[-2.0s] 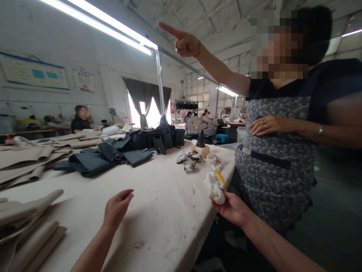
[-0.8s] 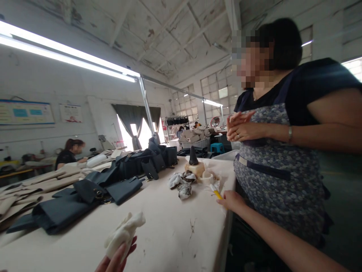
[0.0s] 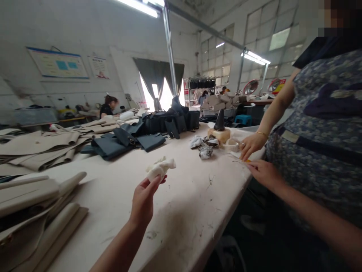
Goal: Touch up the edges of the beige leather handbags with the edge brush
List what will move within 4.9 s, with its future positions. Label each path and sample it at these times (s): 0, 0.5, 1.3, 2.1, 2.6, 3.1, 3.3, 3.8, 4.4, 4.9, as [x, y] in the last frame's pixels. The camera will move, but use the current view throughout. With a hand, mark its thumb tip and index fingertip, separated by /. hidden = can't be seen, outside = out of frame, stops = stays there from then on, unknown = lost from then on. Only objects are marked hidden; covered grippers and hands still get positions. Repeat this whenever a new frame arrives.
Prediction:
crumpled white cloth: [160, 168] [197, 191] hidden [248, 160] [244, 168] [264, 173] [242, 192] [209, 187] [181, 244] [214, 173]
yellow-handled edge brush: [245, 160] [243, 127] stops
left hand: [161, 175]/[163, 172] [200, 210]/[200, 199] [162, 186]/[159, 179] [160, 189]/[159, 184] [160, 188]/[160, 185] [159, 188]/[159, 184] [158, 189]/[158, 184] [156, 189]/[158, 183] [150, 194]/[151, 187] outside/[99, 266]
right hand: [247, 166]/[242, 167] [208, 209]/[203, 194] unknown

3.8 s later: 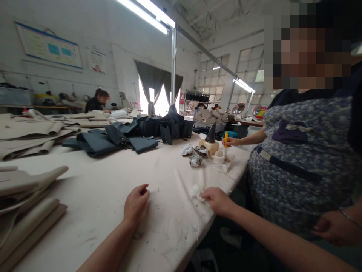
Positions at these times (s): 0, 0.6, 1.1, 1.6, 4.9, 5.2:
crumpled white cloth: [197, 193] [168, 246] [202, 181] [200, 183] hidden [53, 269]
small white scrap: hidden hidden hidden hidden [224, 220] [201, 229]
left hand: [146, 192]/[147, 187] [140, 195]/[141, 190] outside outside unknown
right hand: [207, 202]/[200, 205] [189, 258]/[177, 262] [209, 182]/[201, 180] [211, 185]/[202, 184] [229, 213]/[225, 205] [204, 240]/[194, 238]

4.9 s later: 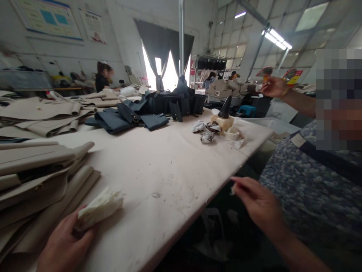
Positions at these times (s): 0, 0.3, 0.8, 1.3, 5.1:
small white scrap: [232, 190] [210, 194] [221, 204] [202, 233] hidden
right hand: [239, 185]/[235, 178] [212, 202]/[203, 200] [225, 202]/[225, 202] [204, 223]/[208, 206] [196, 198]/[193, 194]

